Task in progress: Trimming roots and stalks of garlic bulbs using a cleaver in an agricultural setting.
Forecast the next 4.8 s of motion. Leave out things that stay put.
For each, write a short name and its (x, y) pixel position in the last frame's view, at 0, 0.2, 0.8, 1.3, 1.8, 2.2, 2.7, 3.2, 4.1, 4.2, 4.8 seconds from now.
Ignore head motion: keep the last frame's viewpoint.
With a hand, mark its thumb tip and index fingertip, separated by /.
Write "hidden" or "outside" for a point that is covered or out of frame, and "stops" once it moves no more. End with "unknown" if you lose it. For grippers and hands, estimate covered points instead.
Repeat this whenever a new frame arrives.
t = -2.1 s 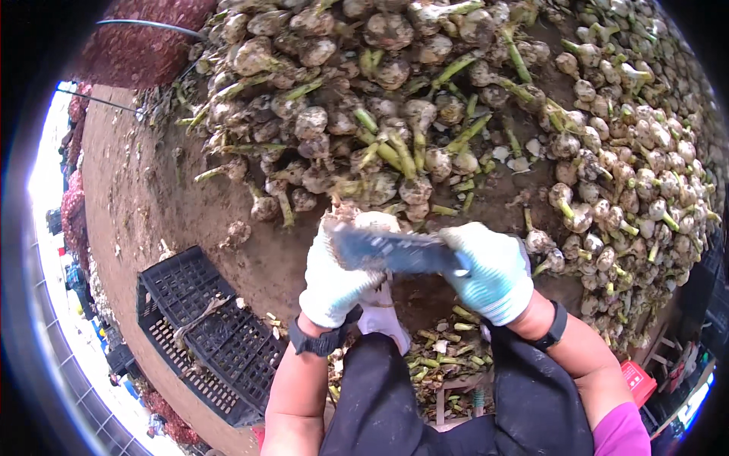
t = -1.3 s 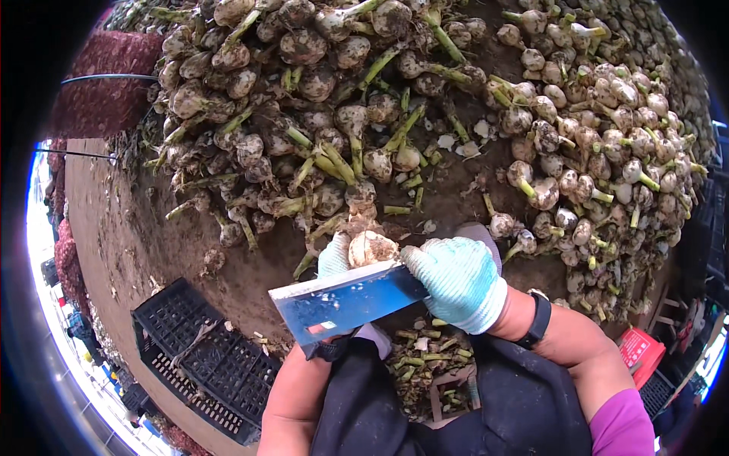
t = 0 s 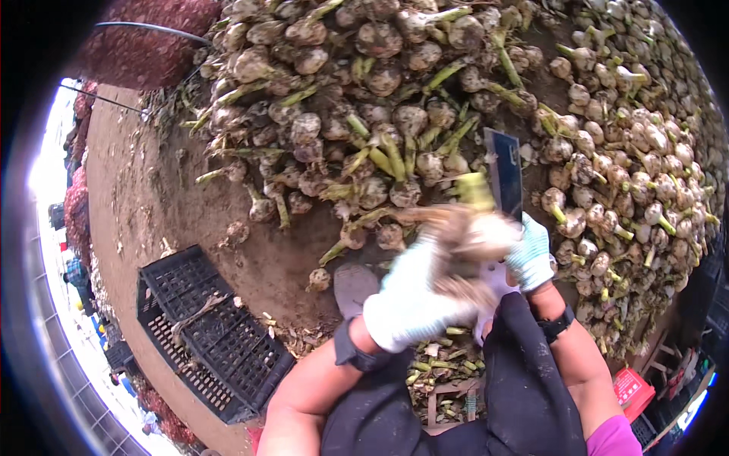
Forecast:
blue-bladed cleaver: (505, 177) (506, 175) (372, 289) (507, 226) (459, 195) (496, 184) (478, 183) (369, 296) (437, 181) (468, 175) (443, 226)
garlic bulb with thick green stalk: (490, 234) (649, 206) (615, 240) stops
garlic bulb with long stalk: (390, 236) (390, 245) (393, 250) (468, 305) (441, 268) (416, 255) hidden hidden hidden hidden hidden
small garlic bulb: (320, 278) (320, 278) (320, 278) (320, 278) (320, 278) (320, 278) (315, 283) (386, 257) (424, 262) (431, 251) (416, 252)
left hand: (468, 285)/(466, 232) (396, 262)/(384, 237) (379, 242)/(386, 232) (468, 306)/(453, 263) (423, 260)/(420, 242) (444, 277)/(439, 239) (321, 287)/(308, 279) (385, 274)/(382, 244) (445, 282)/(418, 228) (426, 262)/(417, 228) (420, 265)/(416, 237)
right hand: (490, 231)/(494, 220) (485, 231)/(493, 222) (443, 282)/(438, 265) (490, 230)/(494, 224) (458, 269)/(460, 239) (490, 230)/(499, 219) (471, 237)/(483, 227) (442, 290)/(432, 265) (439, 255)/(441, 240) (442, 259)/(447, 233) (488, 247)/(487, 238)

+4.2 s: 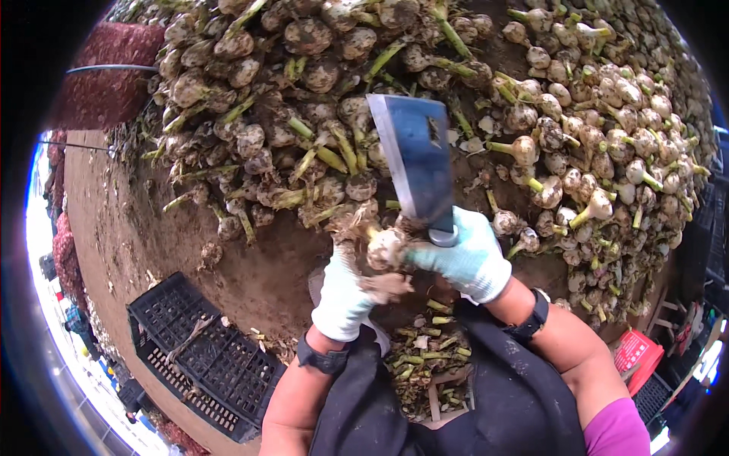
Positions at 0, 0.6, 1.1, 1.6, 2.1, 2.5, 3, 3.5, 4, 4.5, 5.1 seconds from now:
blue-bladed cleaver: (416, 160) (404, 216) (459, 171) (443, 178) (438, 180) (435, 189) (436, 191) (458, 172) (456, 177) (445, 187) (358, 287)
small garlic bulb: (387, 247) (370, 251) hidden hidden hidden hidden hidden hidden hidden hidden hidden
bunch of garlic scraps and stalks: hidden hidden hidden hidden (343, 232) (276, 273) (202, 321) (152, 356) (173, 383) hidden hidden
muddy garlic bulb with dry stalk: (211, 253) (211, 253) (211, 253) (211, 253) (211, 253) (211, 253) (211, 253) (211, 253) (201, 260) (276, 260) (386, 240)
left hand: (384, 260)/(374, 223) (380, 264)/(370, 235) (410, 279)/(421, 248) (355, 262)/(341, 221) (352, 278)/(337, 228) (370, 228)/(361, 219) (331, 239)/(313, 226) (156, 359)/(149, 356) (214, 276)/(188, 258) (285, 269)/(269, 247) (388, 244)/(386, 223)
right hand: (399, 255)/(403, 226) (456, 232)/(453, 222) (461, 224)/(475, 212) (453, 230)/(467, 223) (441, 234)/(457, 227) (435, 239)/(447, 230) (440, 241)/(446, 229) (457, 225)/(461, 211) (456, 226)/(461, 215) (443, 238)/(447, 225) (433, 272)/(425, 254)

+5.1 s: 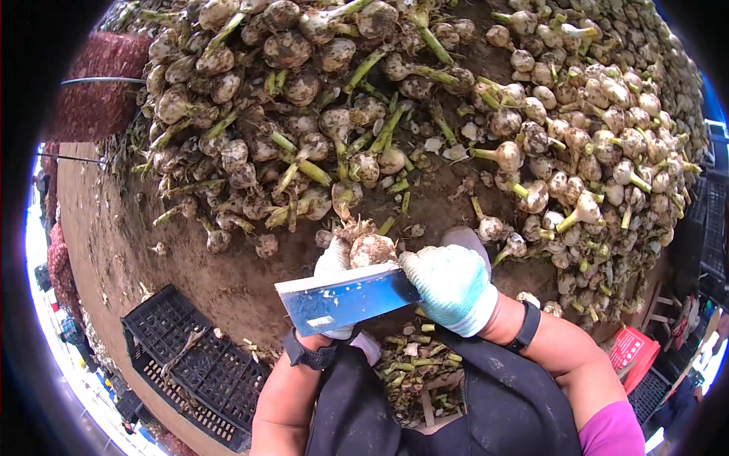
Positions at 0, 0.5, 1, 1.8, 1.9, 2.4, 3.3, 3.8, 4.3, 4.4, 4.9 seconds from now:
blue-bladed cleaver: (345, 299) (458, 163) (420, 204) (463, 181) (452, 182) (397, 207) (351, 312) (447, 172) (352, 323) (358, 321) (411, 182)
muddy garlic bulb with dry stalk: (371, 252) (391, 269) (393, 265) (632, 209) hidden hidden hidden hidden hidden hidden hidden
large garlic bulb: hidden hidden hidden hidden hidden (339, 254) (363, 259) (393, 271) (367, 264) (369, 265) (396, 269)
left hand: (372, 256)/(370, 234) (432, 302)/(398, 243) (390, 266)/(384, 240) (319, 234)/(319, 202) (312, 218)/(314, 199) (346, 265)/(321, 220) (327, 239)/(360, 230) (401, 268)/(403, 252) (340, 246)/(354, 235) (351, 256)/(360, 242) (422, 294)/(377, 227)
right hand: (418, 282)/(410, 264) (461, 215)/(468, 208) (415, 279)/(416, 237) (452, 241)/(464, 230) (444, 240)/(459, 231) (422, 253)/(429, 242) (414, 285)/(409, 269) (436, 242)/(446, 230) (419, 291)/(413, 275) (419, 283)/(411, 268) (416, 261)/(417, 251)

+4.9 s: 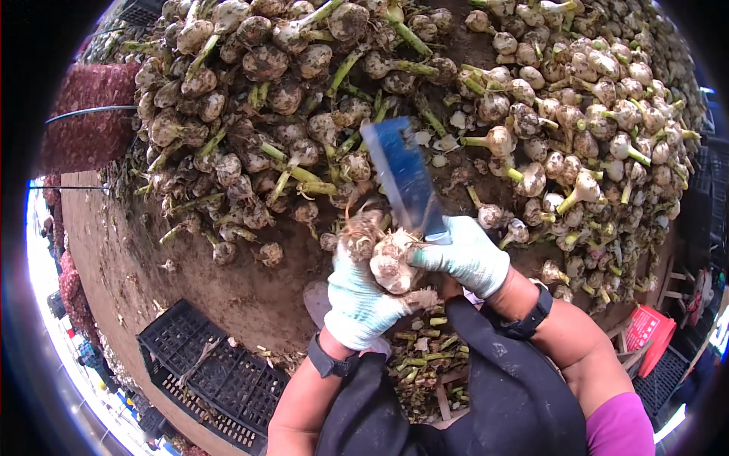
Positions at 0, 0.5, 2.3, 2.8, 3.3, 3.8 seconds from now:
blue-bladed cleaver: (403, 177) (386, 262) (397, 222) (355, 314) (390, 236) (362, 304)
large garlic bulb: (395, 263) (379, 242) hidden hidden hidden hidden
white garlic bulb: hidden hidden (370, 284) (374, 259) (378, 285) (374, 261)
left hand: (422, 286)/(374, 223) (389, 273)/(379, 248) (397, 308)/(380, 245) (351, 231)/(368, 224) (407, 292)/(387, 253) (345, 242)/(369, 238)
right hand: (414, 254)/(416, 244) (444, 248)/(436, 232) (446, 232)/(438, 223) (423, 283)/(415, 269) (439, 237)/(431, 225) (423, 275)/(413, 260)

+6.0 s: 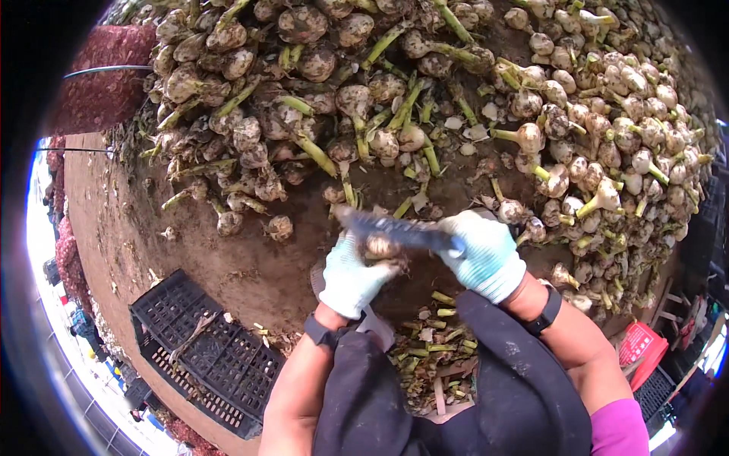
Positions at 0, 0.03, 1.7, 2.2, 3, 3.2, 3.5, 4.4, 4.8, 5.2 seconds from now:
blue-bladed cleaver: (399, 231) (387, 242) (408, 239) (507, 160) (368, 287) (397, 216) (437, 159) (448, 197) (500, 155) (491, 167)
garlic bulb with brownish stalk: (380, 245) (380, 254) (385, 253) (629, 182) hidden hidden hidden hidden hidden hidden
purple-tinged garlic bulb: hidden hidden hidden hidden (382, 237) (396, 262) (417, 239) (382, 213) (653, 170) (651, 160)
left hand: (395, 258)/(372, 231) (395, 263)/(377, 232) (400, 253)/(396, 226) (347, 171)/(322, 138) (390, 235)/(382, 211) (434, 288)/(419, 238) (460, 265)/(414, 195) (402, 233)/(391, 192) (400, 179)/(406, 134) (397, 244)/(404, 213)
right hand: (445, 244)/(443, 232) (444, 247)/(441, 236) (469, 233)/(461, 219) (494, 218)/(505, 212) (436, 260)/(431, 246) (460, 217)/(454, 208) (442, 232)/(440, 221) (488, 222)/(487, 212) (497, 212)/(507, 205) (486, 223)/(496, 211)

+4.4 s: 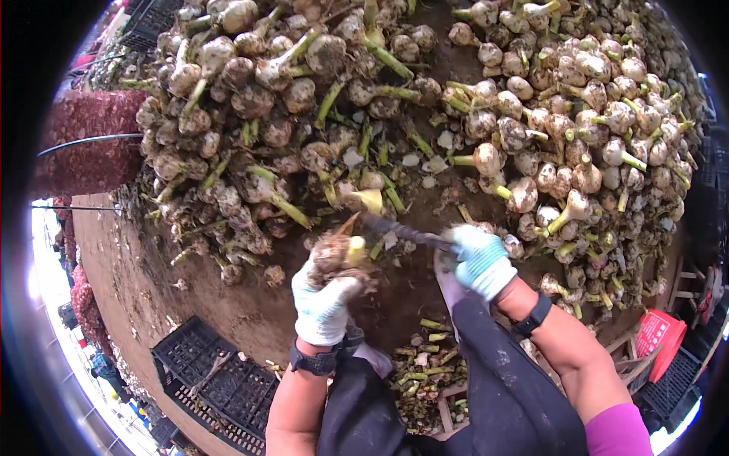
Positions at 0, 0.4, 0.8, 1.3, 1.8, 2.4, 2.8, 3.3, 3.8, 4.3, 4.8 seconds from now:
blue-bladed cleaver: (410, 234) (456, 184) (448, 198) (368, 273) (357, 314) (401, 194) (373, 273) (474, 173) (391, 232) (327, 317) (411, 182)
purple-tinged garlic bulb: (345, 260) (623, 160) (618, 150) hidden hidden hidden hidden hidden hidden hidden hidden
garlic bulb with green stalk: hidden hidden (389, 264) (362, 257) (372, 267) (392, 270) (372, 280) (626, 117) (545, 105) hidden hidden
round garlic bulb with roots: hidden hidden hidden (315, 162) (315, 162) (315, 162) (315, 162) (330, 201) (344, 237) (332, 271) (379, 275)
left hand: (359, 277)/(347, 242) (363, 224)/(362, 183) (377, 280)/(380, 251) (363, 274)/(362, 246) (350, 252)/(363, 244) (385, 277)/(370, 242) (378, 283)/(374, 263) (335, 187)/(309, 165) (338, 268)/(322, 226) (327, 275)/(333, 254) (345, 254)/(376, 250)
right hand: (452, 252)/(450, 241) (459, 240)/(470, 231) (450, 252)/(459, 239) (419, 271)/(416, 259) (420, 287)/(412, 271) (404, 275)/(407, 258) (426, 267)/(415, 250) (464, 234)/(475, 224) (432, 259)/(430, 248) (392, 291)/(380, 274) (407, 258)/(411, 242)

